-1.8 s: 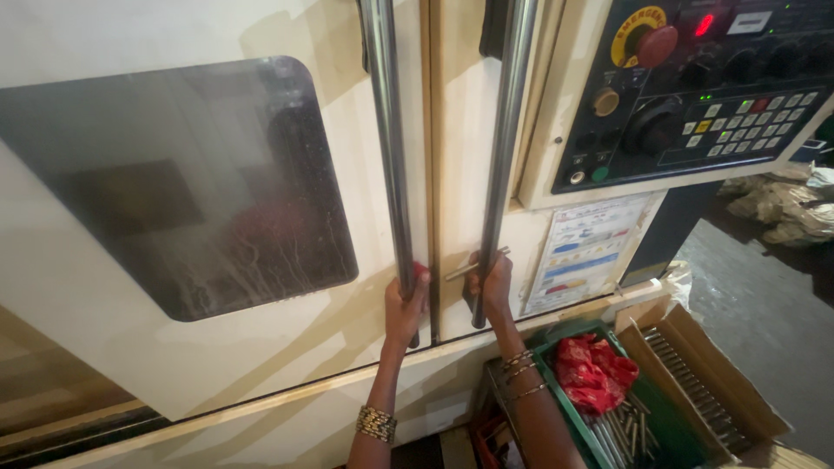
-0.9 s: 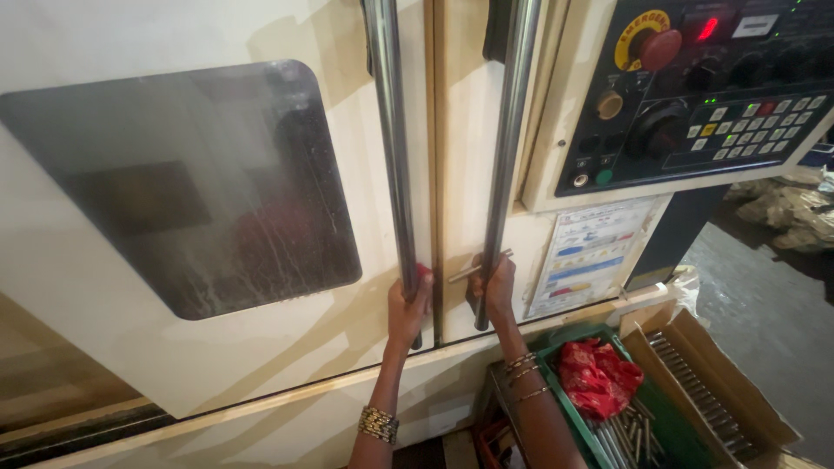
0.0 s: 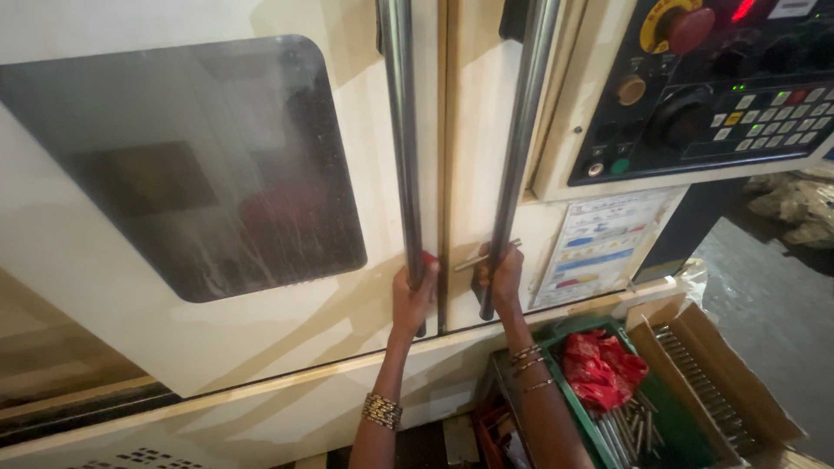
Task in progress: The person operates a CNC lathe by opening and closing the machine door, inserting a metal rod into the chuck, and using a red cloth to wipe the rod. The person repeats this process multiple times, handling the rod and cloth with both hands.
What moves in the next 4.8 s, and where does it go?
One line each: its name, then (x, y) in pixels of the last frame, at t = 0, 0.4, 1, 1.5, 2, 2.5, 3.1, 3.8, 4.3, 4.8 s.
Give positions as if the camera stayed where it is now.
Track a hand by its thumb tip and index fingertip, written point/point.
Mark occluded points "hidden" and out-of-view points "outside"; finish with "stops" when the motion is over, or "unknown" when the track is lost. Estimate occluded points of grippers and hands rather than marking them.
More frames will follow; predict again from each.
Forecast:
cream sliding door with window: (254, 180) (254, 180) (254, 180) (254, 180) (248, 184) (221, 188) (114, 209) (124, 205) (59, 210) outside
narrow cream sliding door with steel handle: (495, 159) (495, 159) (495, 159) (495, 159) (495, 162) (499, 163) (500, 155) (502, 157) (498, 153) (493, 177)
short steel rod: (487, 255) (489, 255) (461, 291) (429, 275) (400, 258) (368, 262) (279, 287) (286, 290) (229, 302) (145, 310)
left hand: (435, 265)/(435, 272) (438, 265)/(435, 276) (460, 295)/(396, 243) (421, 253)/(386, 222) (407, 235)/(426, 226) (369, 242)/(397, 234) (269, 264)/(301, 247) (277, 263)/(303, 251) (221, 275)/(250, 260) (130, 287)/(175, 272)
right hand: (504, 241)/(485, 251) (504, 241)/(487, 253) (477, 285)/(472, 293) (449, 264)/(478, 238) (482, 224)/(491, 228) (483, 229)/(496, 229) (480, 226)/(493, 232) (482, 230)/(498, 231) (484, 233)/(498, 234) (505, 239)/(507, 239)

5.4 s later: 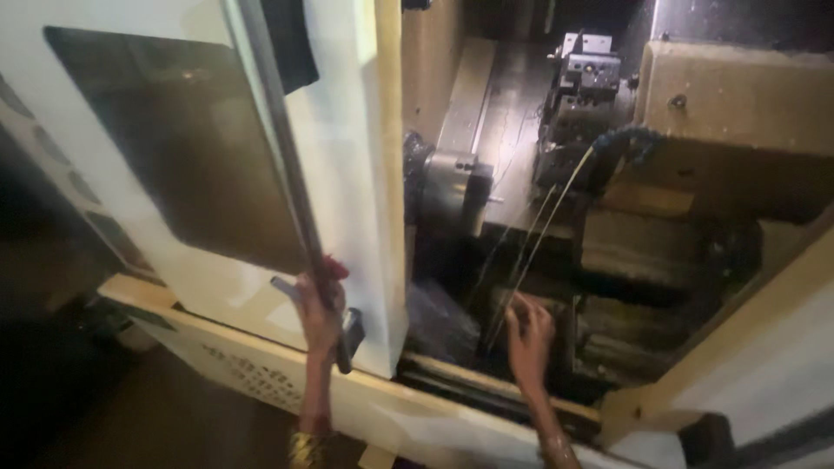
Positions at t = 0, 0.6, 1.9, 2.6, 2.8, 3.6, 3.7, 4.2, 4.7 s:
short steel rod: (297, 296) (295, 300) (283, 305) (281, 306) (278, 306) (275, 306) (271, 308) (260, 315) (281, 319)
left hand: (296, 276)/(332, 265) (294, 280)/(324, 263) (283, 284)/(317, 267) (280, 288)/(308, 272) (280, 282)/(305, 271) (276, 286)/(298, 269) (273, 290)/(297, 274) (260, 292)/(300, 283) (268, 293)/(305, 285)
right hand: (510, 314)/(519, 298) (500, 202)/(492, 212) (495, 194)/(493, 199) (506, 194)/(506, 196) (506, 196)/(505, 199) (504, 198)/(502, 203) (504, 198)/(502, 203) (497, 244)/(501, 244) (543, 371)/(549, 365)

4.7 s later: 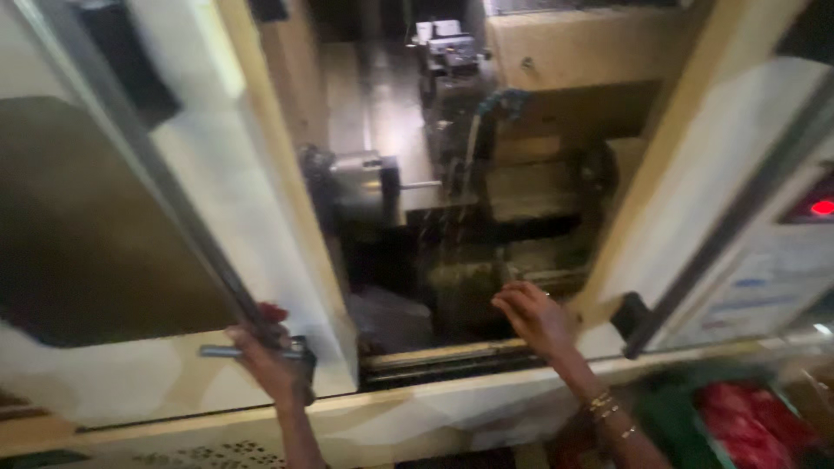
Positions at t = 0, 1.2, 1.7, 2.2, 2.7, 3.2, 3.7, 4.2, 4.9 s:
cream sliding door with window: (137, 221) (289, 195) (370, 189) (410, 180) (418, 184) (426, 184) stops
narrow cream sliding door with steel handle: (697, 195) (683, 173) (665, 176) (671, 174) (667, 176) (675, 180) stops
short steel rod: (248, 353) (410, 314) (502, 308) (531, 302) (537, 305) stops
left hand: (226, 331)/(260, 313) (399, 289)/(424, 277) (497, 284)/(518, 275) (528, 278)/(548, 272) (533, 284)/(549, 275) (531, 281)/(552, 274) (537, 282)/(561, 280) stops
right hand: (496, 305)/(499, 298) (734, 248)/(734, 235) (679, 245)/(647, 267) (688, 246)/(646, 271) (684, 250)/(642, 270) (665, 263)/(628, 285) (661, 270)/(624, 289) stops

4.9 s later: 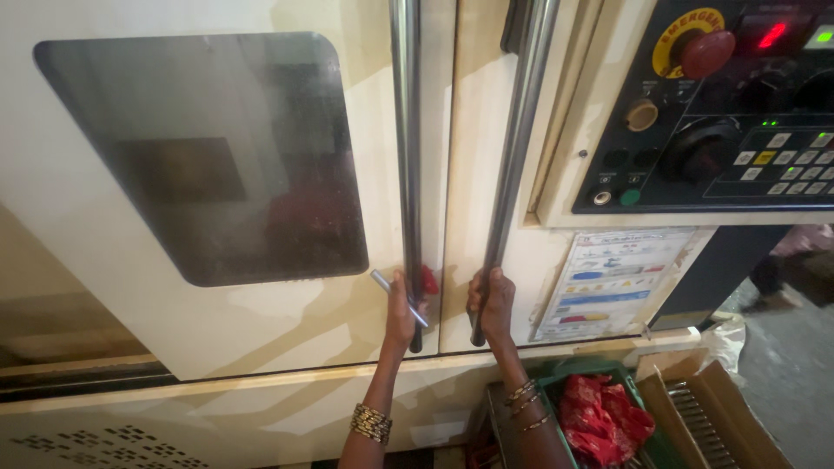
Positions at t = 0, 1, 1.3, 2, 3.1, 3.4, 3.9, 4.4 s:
short steel rod: (400, 298) (400, 297) (400, 299) (400, 305) (447, 323) (458, 325) (487, 317) (509, 265)
left hand: (395, 274)/(423, 278) (397, 274)/(423, 278) (397, 273)/(427, 280) (399, 281)/(426, 283) (429, 284)/(400, 245) (440, 256)/(442, 247) (439, 252)/(441, 248) (440, 256)/(441, 254)
right hand: (500, 269)/(475, 285) (500, 268)/(477, 284) (499, 268)/(476, 283) (495, 277)/(475, 285) (435, 353)/(437, 331) (449, 340)/(444, 320) (478, 322)/(472, 315) (530, 257)/(500, 257)

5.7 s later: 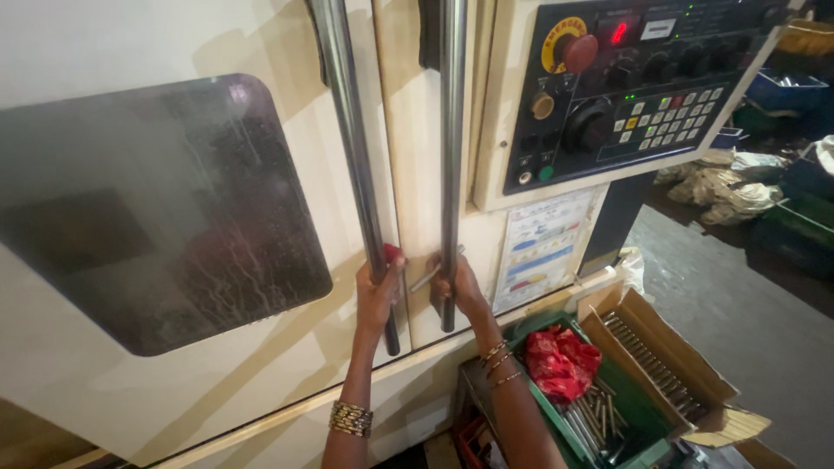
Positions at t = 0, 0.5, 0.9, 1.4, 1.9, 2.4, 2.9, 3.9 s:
cream sliding door with window: (208, 221) (208, 221) (208, 221) (208, 221) (208, 221) (202, 229) (136, 244) outside
short steel rod: (437, 268) (438, 269) (438, 269) (440, 267) (440, 269) (444, 270) (446, 266) (341, 273)
left hand: (401, 260)/(403, 264) (402, 259)/(402, 262) (402, 259)/(404, 262) (402, 259)/(403, 262) (400, 258)/(402, 261) (395, 262)/(398, 267) (330, 275)/(333, 278) (136, 331)/(143, 332)
right hand: (451, 250)/(435, 267) (453, 247)/(434, 269) (453, 247)/(434, 269) (453, 248)/(435, 267) (453, 250)/(436, 268) (457, 250)/(440, 267) (461, 248)/(442, 266) (329, 282)/(325, 284)

